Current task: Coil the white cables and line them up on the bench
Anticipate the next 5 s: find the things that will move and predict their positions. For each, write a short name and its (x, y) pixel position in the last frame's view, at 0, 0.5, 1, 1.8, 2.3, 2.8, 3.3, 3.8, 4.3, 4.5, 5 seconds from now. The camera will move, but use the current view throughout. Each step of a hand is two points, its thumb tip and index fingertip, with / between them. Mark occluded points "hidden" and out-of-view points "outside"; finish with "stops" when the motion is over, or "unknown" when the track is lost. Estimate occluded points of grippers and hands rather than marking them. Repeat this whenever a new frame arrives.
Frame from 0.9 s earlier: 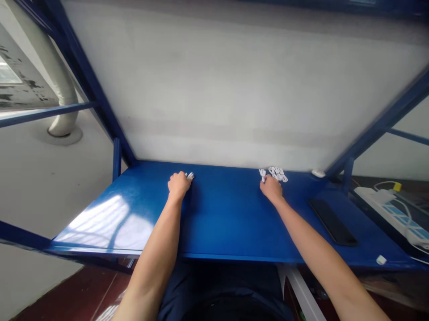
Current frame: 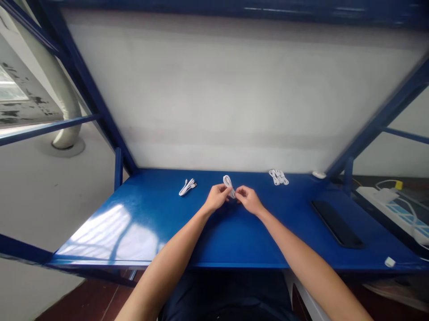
white cable: (229, 186) (232, 188) (233, 191) (236, 189) (239, 204) (204, 189) (201, 185) (190, 184) (179, 183) stops
white cable: (274, 177) (274, 177) (274, 177) (274, 177) (274, 177) (274, 177) (275, 175) (257, 178) (235, 186) stops
left hand: (234, 187)/(233, 192) (236, 188)/(237, 192) (237, 193)/(236, 197) (235, 190)/(235, 193) (238, 204)/(231, 202) (203, 194)/(205, 190) (203, 186)/(202, 178) (182, 180)/(183, 174) (233, 181)/(233, 185) (232, 185)/(230, 190) (234, 185)/(233, 191)
right hand: (234, 194)/(236, 194) (238, 190)/(237, 191) (240, 192)/(238, 196) (242, 188)/(241, 192) (251, 181)/(250, 182) (311, 190)/(310, 190) (271, 182)/(271, 178) (255, 185)/(256, 183) (230, 193)/(231, 192) (230, 191)/(231, 191) (235, 190)/(233, 191)

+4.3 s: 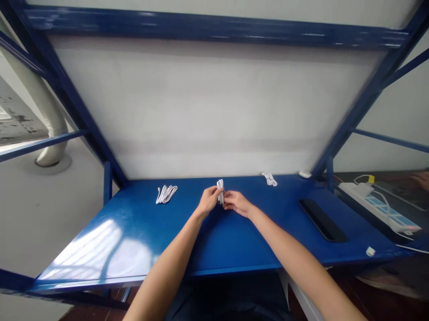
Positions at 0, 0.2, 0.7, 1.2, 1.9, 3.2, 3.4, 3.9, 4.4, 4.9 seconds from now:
white cable: (221, 192) (220, 194) (221, 195) (219, 193) (225, 194) (230, 193) (229, 198) (195, 189) (182, 186) (179, 192)
white cable: (268, 178) (268, 178) (268, 178) (268, 178) (268, 178) (268, 178) (268, 178) (268, 178) (266, 177) (222, 195)
left hand: (224, 187)/(225, 191) (223, 190)/(222, 196) (225, 191)/(225, 196) (223, 189)/(221, 195) (227, 195)/(226, 197) (231, 194)/(229, 194) (232, 202)/(226, 203) (195, 191)/(192, 192) (182, 187)/(178, 186) (223, 191)/(224, 194)
right hand: (222, 198)/(223, 197) (222, 197)/(223, 197) (226, 196)/(225, 197) (225, 198)/(223, 199) (226, 198)/(226, 193) (238, 188)/(242, 192) (260, 182)/(260, 184) (289, 189)/(289, 190) (266, 183)/(267, 184) (224, 203)/(227, 207)

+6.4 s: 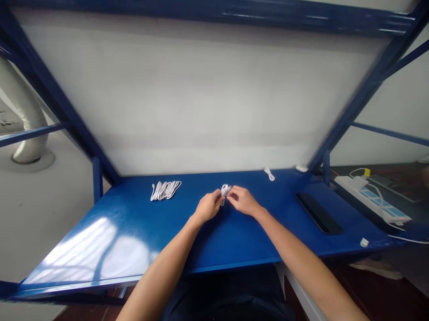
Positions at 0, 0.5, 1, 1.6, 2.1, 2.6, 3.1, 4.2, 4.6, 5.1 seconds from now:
white cable: (225, 193) (219, 191) (229, 197) (199, 192) (183, 184) (181, 188) stops
white cable: (269, 174) (269, 174) (269, 174) (269, 174) (269, 174) (232, 177) (223, 192) (221, 194) (223, 200) (221, 193)
left hand: (224, 197)/(222, 200) (225, 191)/(224, 194) (226, 200)/(226, 202) (201, 195)/(192, 193) (182, 184)/(179, 185) (220, 187)/(221, 190) (224, 190)/(222, 198) (224, 192)/(219, 201) (227, 199)/(222, 207) (223, 189)/(222, 197)
right hand: (228, 197)/(228, 199) (227, 193)/(228, 195) (236, 186)/(235, 186) (285, 187)/(285, 187) (275, 181)/(278, 183) (240, 180)/(239, 180) (225, 194)/(225, 193) (226, 194)/(223, 197) (225, 202)/(226, 204) (223, 202)/(226, 204)

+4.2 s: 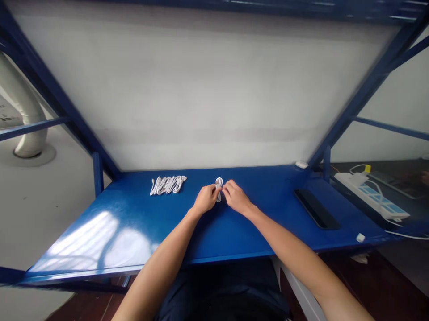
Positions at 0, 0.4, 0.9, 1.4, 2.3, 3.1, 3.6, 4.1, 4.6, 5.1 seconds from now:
white cable: (219, 189) (221, 195) (218, 189) (218, 190) (217, 187) (223, 187) (197, 181) (187, 176) (184, 182) (184, 182)
left hand: (222, 188)/(217, 196) (226, 195)/(221, 202) (221, 185)/(220, 193) (222, 185)/(222, 194) (219, 183)/(217, 192) (221, 189)/(220, 199) (193, 187)/(195, 187) (190, 179)/(188, 177) (222, 196)/(219, 186) (212, 194)/(208, 185)
right hand: (224, 190)/(222, 192) (224, 197)/(224, 200) (221, 198)/(224, 200) (224, 190)/(221, 189) (222, 190)/(222, 194) (227, 188)/(225, 192) (282, 174)/(279, 175) (259, 179)/(260, 175) (233, 195)/(234, 186) (236, 194)/(240, 184)

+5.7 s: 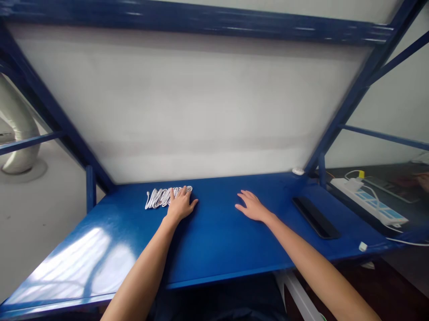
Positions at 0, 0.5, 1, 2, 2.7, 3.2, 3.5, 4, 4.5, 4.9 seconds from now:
white cable: (186, 192) (215, 202) (217, 207) (225, 207) (227, 210) (228, 209) stops
left hand: (196, 199)/(192, 191) (219, 207)/(220, 198) (211, 208)/(215, 206) (203, 204)/(205, 205) (221, 203)/(226, 203) (211, 205)/(208, 201) (202, 205)/(200, 208) (184, 203)/(182, 210) (179, 208)/(176, 214) (176, 212)/(170, 217)

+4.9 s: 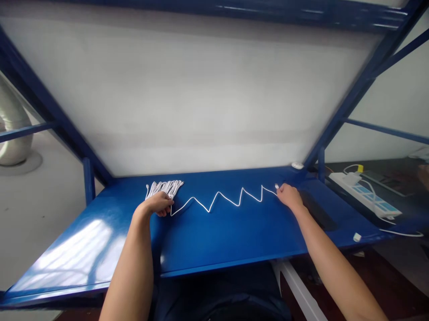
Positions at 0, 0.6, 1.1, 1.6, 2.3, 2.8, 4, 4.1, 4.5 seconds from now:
white cable: (227, 199) (220, 205) (217, 206) (219, 203) (216, 206) (216, 206) (232, 193) (233, 195) (233, 200)
left hand: (175, 205)/(169, 209) (211, 201)/(211, 204) (214, 205)/(214, 204) (218, 211)/(215, 212) (216, 210)/(215, 215) (219, 208)/(219, 214) (231, 190)/(229, 197) (232, 191)/(229, 200) (234, 199)/(230, 207)
right hand: (278, 190)/(279, 193) (229, 208)/(230, 209) (223, 209)/(223, 213) (224, 210)/(218, 213) (216, 200)/(219, 204) (217, 200)/(220, 207) (230, 185)/(237, 197) (231, 185)/(235, 198) (230, 187)/(236, 200)

